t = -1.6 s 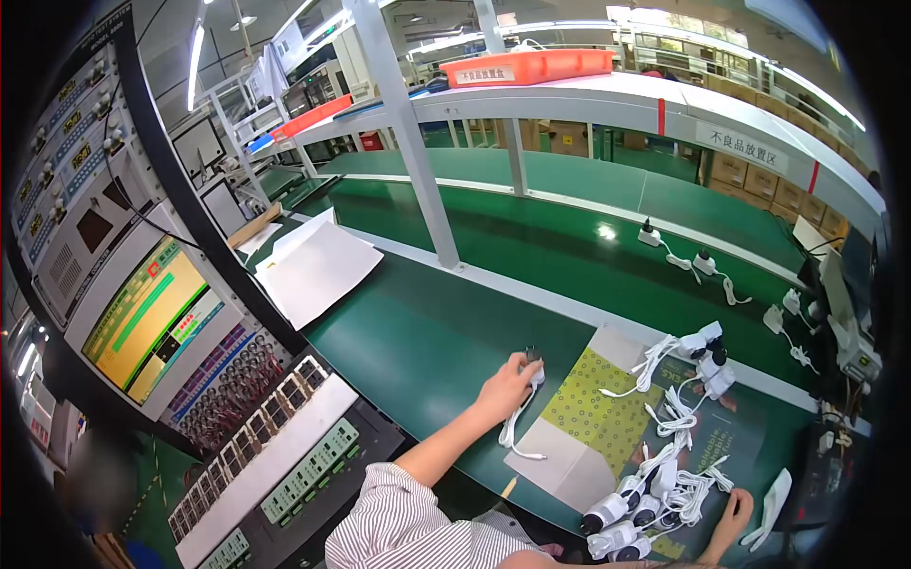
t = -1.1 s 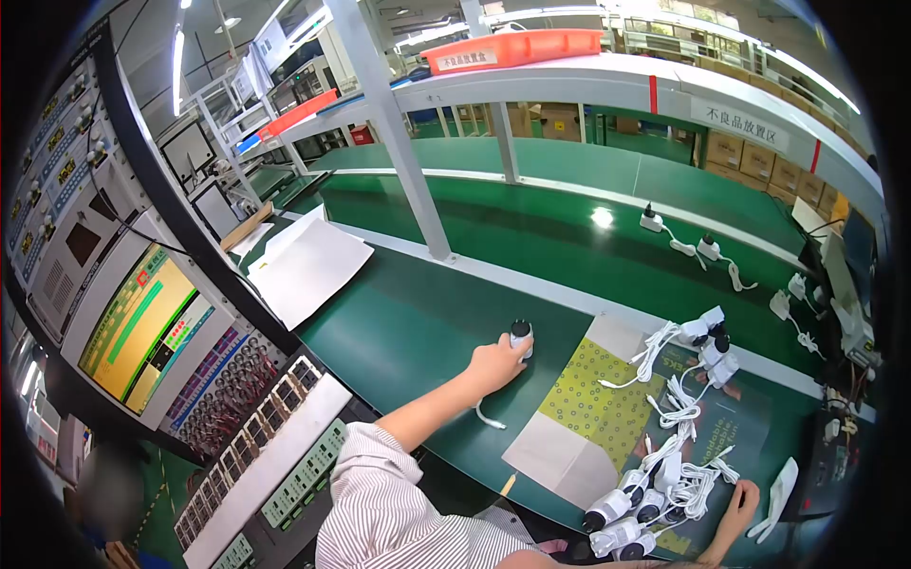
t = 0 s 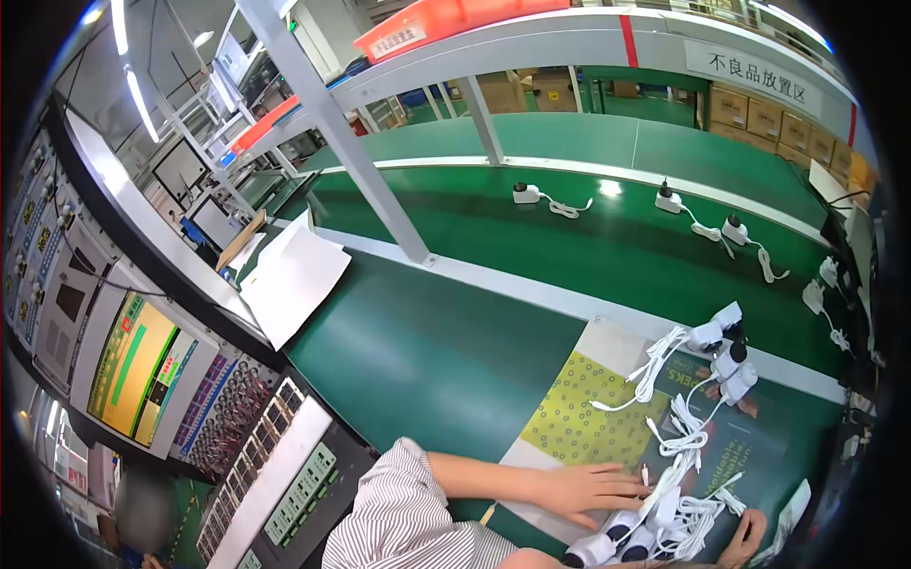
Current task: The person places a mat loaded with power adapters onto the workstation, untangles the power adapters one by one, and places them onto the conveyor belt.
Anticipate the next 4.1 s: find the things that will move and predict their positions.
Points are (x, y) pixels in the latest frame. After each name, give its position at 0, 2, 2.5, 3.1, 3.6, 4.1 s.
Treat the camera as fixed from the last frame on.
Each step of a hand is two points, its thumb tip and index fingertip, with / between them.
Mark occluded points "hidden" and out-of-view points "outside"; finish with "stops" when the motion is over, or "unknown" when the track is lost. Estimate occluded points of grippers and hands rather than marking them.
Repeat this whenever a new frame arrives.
white power adapter with cable: (588, 552) hidden hidden (575, 335) (546, 311) (589, 354)

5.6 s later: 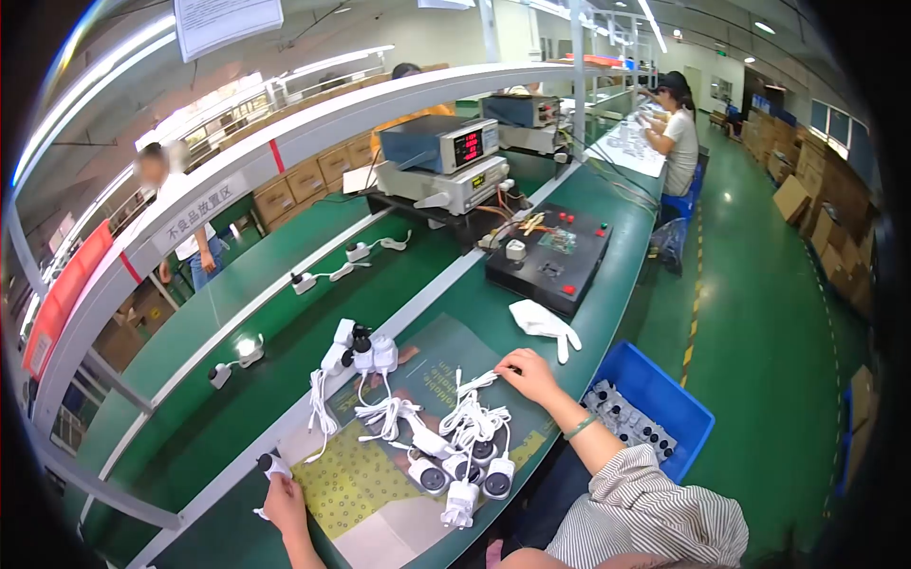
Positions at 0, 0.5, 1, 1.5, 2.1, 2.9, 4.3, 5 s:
white power adapter with cable: (273, 468) (267, 466) (208, 356) stops
white power adapter with cable: (335, 357) (335, 357) (335, 357) (335, 357) (337, 350) (294, 360) (266, 472) (247, 438)
white power adapter with cable: (344, 333) (344, 333) (344, 333) (344, 333) (344, 333) (317, 372) (346, 440) (346, 440)
left hand: (289, 482)/(285, 483) (289, 470)/(280, 464) (439, 489)/(431, 453) (456, 499)/(468, 479) (342, 362)/(317, 342) (298, 367)/(298, 359) (289, 490)/(277, 491) (282, 465)/(254, 450)

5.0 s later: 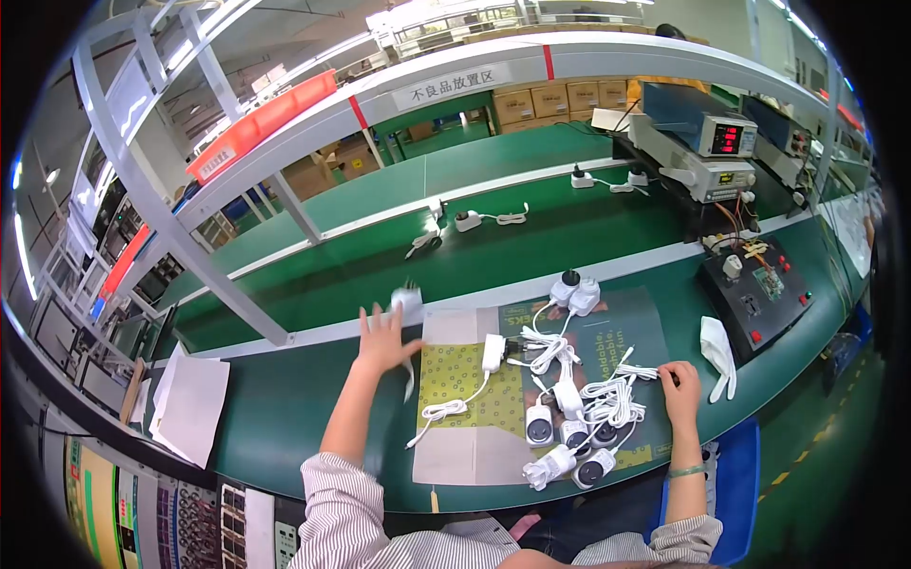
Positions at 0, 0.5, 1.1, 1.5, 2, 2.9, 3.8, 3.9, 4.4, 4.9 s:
white power adapter with cable: (407, 303) (494, 195) stops
white power adapter with cable: (494, 351) (500, 347) (425, 339) (397, 342) (387, 341) (408, 261) stops
white power adapter with cable: (539, 424) (539, 424) (539, 424) (539, 424) (539, 424) (537, 430) (343, 338) (341, 339) (423, 342) (392, 346)
left hand: (422, 342)/(404, 316) (511, 383)/(512, 344) (432, 353)/(427, 339) (407, 357)/(389, 343) (396, 360)/(388, 356) (537, 454)/(561, 424) (358, 342)/(326, 334) (358, 343)/(323, 333) (417, 353)/(406, 328) (385, 351)/(374, 332)

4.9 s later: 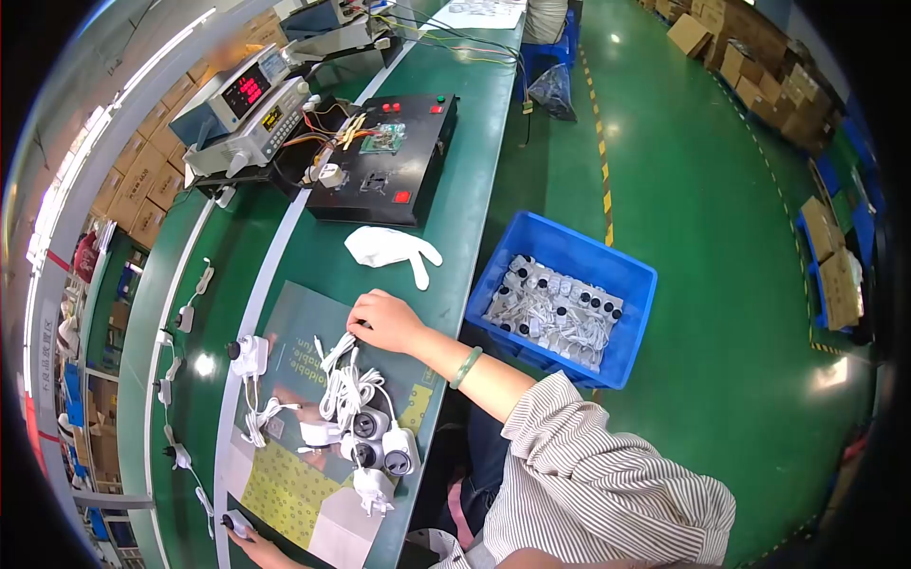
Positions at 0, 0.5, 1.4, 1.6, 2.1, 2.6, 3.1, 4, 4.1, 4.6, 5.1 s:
white power adapter with cable: (236, 523) (222, 549) (146, 543) stops
white power adapter with cable: (373, 488) (373, 488) (373, 488) (373, 488) (310, 489) (219, 566) outside (240, 568) (206, 567) (152, 541) (152, 541)
white power adapter with cable: (363, 451) (363, 451) (363, 451) (363, 451) (363, 451) (363, 451) (363, 451) (363, 451) (363, 451) (355, 459) (370, 469)
left hand: (241, 529)/(223, 526) (244, 545)/(232, 548) (252, 510)/(244, 504) (367, 519)/(337, 483) (344, 496)/(296, 469) (236, 557)/outside outside (265, 556)/(258, 553) (245, 550)/(222, 541) (369, 486)/(335, 453) (374, 493)/(360, 468)

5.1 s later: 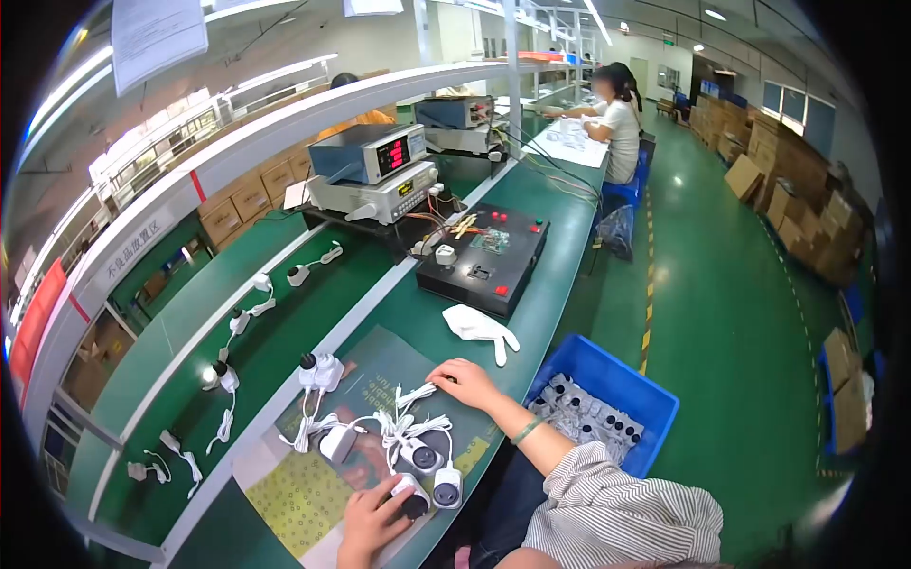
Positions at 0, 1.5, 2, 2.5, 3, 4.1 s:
white power adapter with cable: (410, 498) (262, 550) (257, 551) (229, 550) (218, 559) (106, 459)
left hand: (407, 519)/(408, 491) (249, 538)/(262, 549) (280, 557)/(242, 547) (280, 556)/(275, 556) (276, 555)/(273, 557) (386, 489)/(374, 462)

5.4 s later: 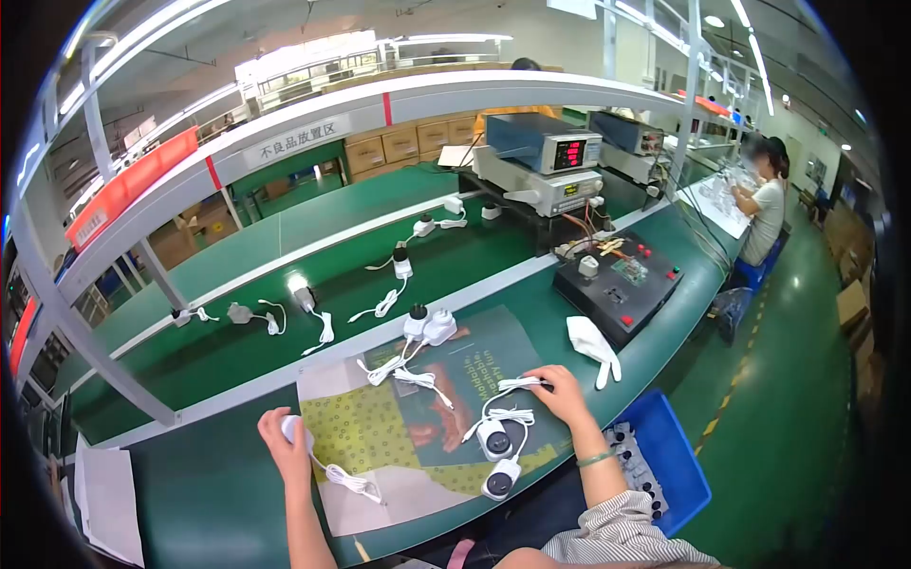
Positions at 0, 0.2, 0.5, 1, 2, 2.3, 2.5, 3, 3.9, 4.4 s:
white power adapter with cable: (296, 432) (335, 426) (347, 430) (366, 430) (359, 433) (355, 430) (356, 429) (307, 427) (281, 420) (291, 426)
left hand: (296, 424)/(279, 410) (345, 446)/(328, 411) (348, 454)/(341, 418) (365, 453)/(370, 431) (360, 449)/(351, 418) (360, 445)/(349, 414) (359, 443)/(349, 414) (312, 435)/(285, 405) (290, 426)/(264, 404) (307, 430)/(281, 409)
right hand: (532, 387)/(529, 377) (532, 389)/(528, 378) (531, 388)/(529, 377) (531, 387)/(528, 377) (532, 387)/(528, 377) (577, 333)/(594, 303) (685, 259)/(712, 228) (512, 426)/(511, 405) (530, 413)/(528, 406) (531, 412)/(528, 406)

